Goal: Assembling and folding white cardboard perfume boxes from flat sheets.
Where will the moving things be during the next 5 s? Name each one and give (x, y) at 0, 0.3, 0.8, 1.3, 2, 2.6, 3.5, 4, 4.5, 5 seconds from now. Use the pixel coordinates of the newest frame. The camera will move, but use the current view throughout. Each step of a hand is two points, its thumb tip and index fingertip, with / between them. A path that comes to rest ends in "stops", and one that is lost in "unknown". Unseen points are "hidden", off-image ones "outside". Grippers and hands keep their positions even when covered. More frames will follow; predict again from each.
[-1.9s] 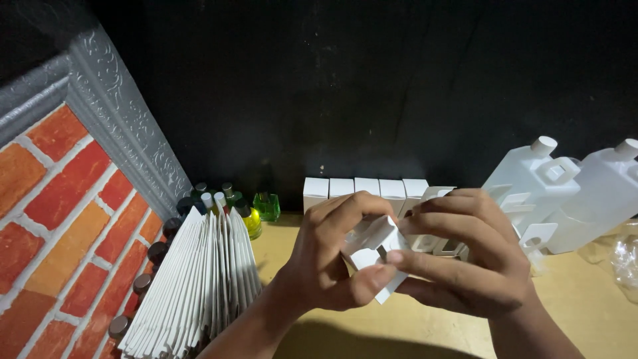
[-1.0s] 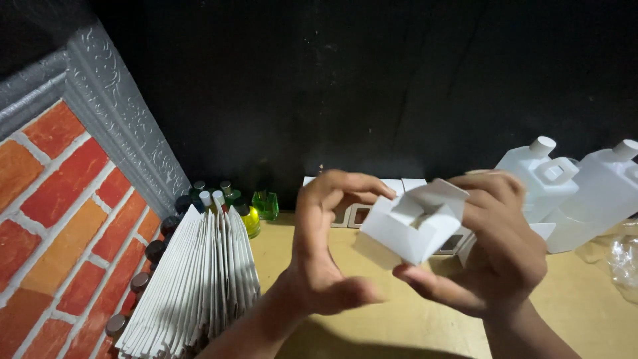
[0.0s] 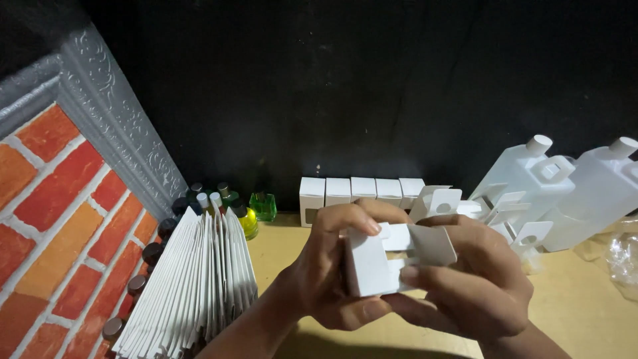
white cardboard perfume box with window: (389, 259) (390, 273) (389, 282) (399, 289) (400, 263) (398, 275) (394, 268) (392, 269) (397, 276) (400, 292)
left hand: (383, 302)/(371, 234) (380, 309)/(369, 254) (377, 321)/(378, 257) (382, 321)/(393, 264) (390, 300)/(400, 245) (388, 317)/(401, 256) (383, 305)/(393, 246) (387, 312)/(395, 251) (385, 317)/(394, 257) (384, 333)/(400, 277)
right hand: (386, 285)/(412, 262) (389, 310)/(428, 294) (390, 317)/(411, 274) (402, 326)/(431, 288) (396, 302)/(417, 259) (395, 324)/(428, 261) (387, 307)/(424, 265) (405, 319)/(418, 269) (425, 309)/(439, 256) (424, 317)/(430, 232)

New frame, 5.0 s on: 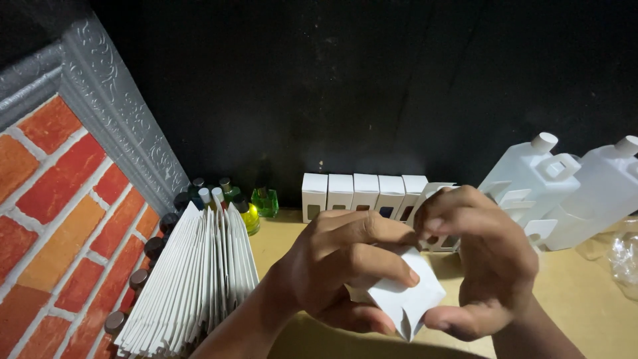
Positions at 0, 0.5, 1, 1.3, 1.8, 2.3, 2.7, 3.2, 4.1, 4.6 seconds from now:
white cardboard perfume box with window: (405, 291) (406, 297) (410, 300) (404, 290) (398, 287) (402, 290) (401, 284) (337, 225) (407, 243) (437, 215)
left hand: (390, 332)/(405, 276) (390, 337)/(412, 281) (395, 332)/(423, 285) (386, 315)/(405, 272) (381, 306)/(405, 273) (385, 303)/(404, 277) (391, 289)/(404, 267) (262, 162)/(305, 163) (330, 167)/(348, 164) (366, 193)/(371, 157)
right hand: (428, 317)/(435, 230) (429, 316)/(411, 216) (429, 298)/(388, 210) (421, 317)/(380, 206) (407, 278)/(372, 209) (412, 278)/(372, 214) (409, 275)/(369, 208) (384, 256)/(388, 211) (466, 308)/(436, 235) (421, 259)/(469, 195)

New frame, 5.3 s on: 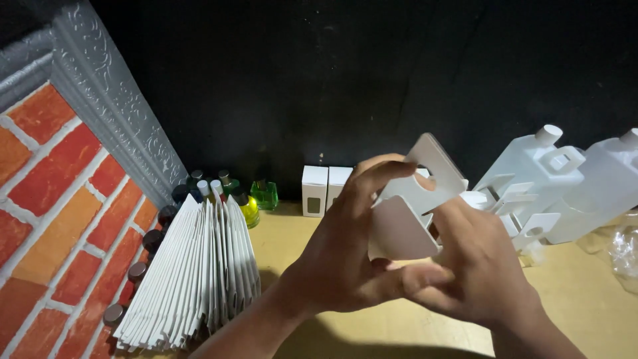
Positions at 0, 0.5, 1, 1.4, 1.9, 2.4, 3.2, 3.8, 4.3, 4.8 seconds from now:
white cardboard perfume box with window: (409, 214) (400, 221) (390, 236) (386, 234) (372, 227) (440, 262) (463, 259) (467, 254) (471, 239) (473, 238)
left hand: (433, 275)/(412, 173) (399, 249)/(387, 188) (372, 222)/(412, 185) (365, 210)/(403, 178) (339, 189)/(390, 181) (444, 284)/(427, 244) (457, 287)/(439, 245) (455, 280)/(439, 243) (447, 280)/(433, 242) (455, 286)/(451, 272)
right hand: (395, 271)/(429, 233) (411, 262)/(420, 185) (407, 281)/(411, 210) (398, 269)/(409, 195) (373, 277)/(373, 241) (437, 289)/(432, 268) (517, 270)/(524, 278) (489, 274)/(510, 277) stops

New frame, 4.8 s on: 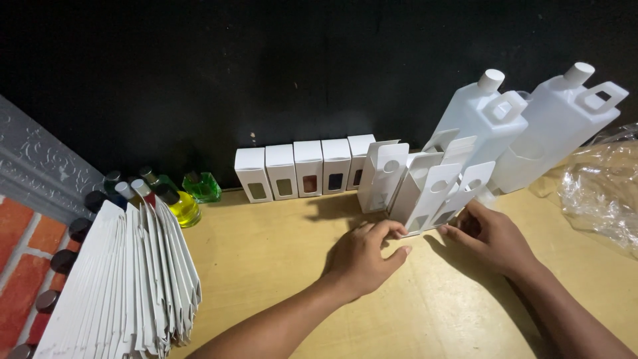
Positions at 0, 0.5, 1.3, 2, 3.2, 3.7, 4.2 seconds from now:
left hand: (406, 249)/(403, 236) (403, 245)/(399, 228) (387, 230)/(363, 192) (406, 254)/(406, 249) (408, 258)/(406, 229) (410, 262)/(408, 231) (410, 265)/(407, 232)
right hand: (442, 230)/(464, 234) (442, 230)/(465, 236) (447, 226)/(460, 234) (444, 229)/(449, 234) (441, 231)/(459, 238) (436, 231)/(450, 239) (435, 234)/(462, 237)

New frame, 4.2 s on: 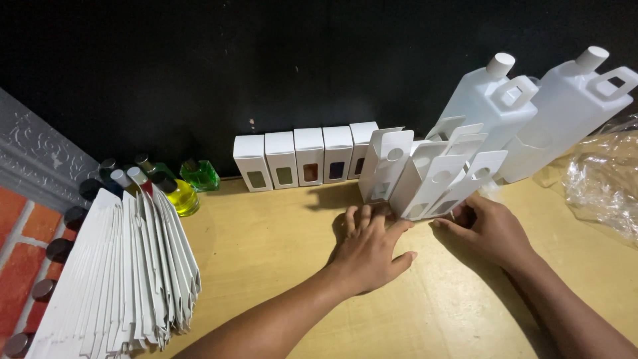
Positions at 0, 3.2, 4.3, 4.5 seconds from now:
white cardboard perfume box with window: (424, 183) (385, 229) stops
white cardboard perfume box blank: hidden (244, 246) (340, 204) (332, 185)
right hand: (439, 224)/(466, 227) (285, 229)/(291, 248) (460, 203)/(402, 159) (386, 226)/(386, 131)

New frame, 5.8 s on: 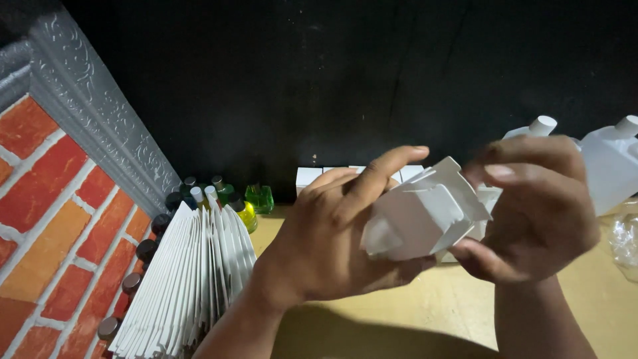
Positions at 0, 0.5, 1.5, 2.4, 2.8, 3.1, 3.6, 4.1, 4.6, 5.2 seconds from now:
white cardboard perfume box blank: (424, 213) (422, 196) (443, 210) (435, 206) (436, 215) (441, 208) (431, 211) (420, 211) (410, 214) (428, 203)
left hand: (431, 265)/(419, 153) (430, 244)/(395, 126) (438, 250)/(425, 198) (433, 239)/(409, 190) (440, 241)/(440, 189) (438, 238)/(440, 181) (430, 233)/(446, 180) (431, 236)/(445, 185) (419, 235)/(435, 189) (423, 243)/(392, 182)
right hand: (455, 244)/(491, 170) (446, 241)/(512, 149) (451, 258)/(521, 191) (441, 250)/(474, 196) (440, 258)/(463, 203) (439, 243)/(476, 186) (446, 238)/(468, 178) (425, 234)/(439, 164) (412, 235)/(433, 167) (418, 244)/(463, 202)

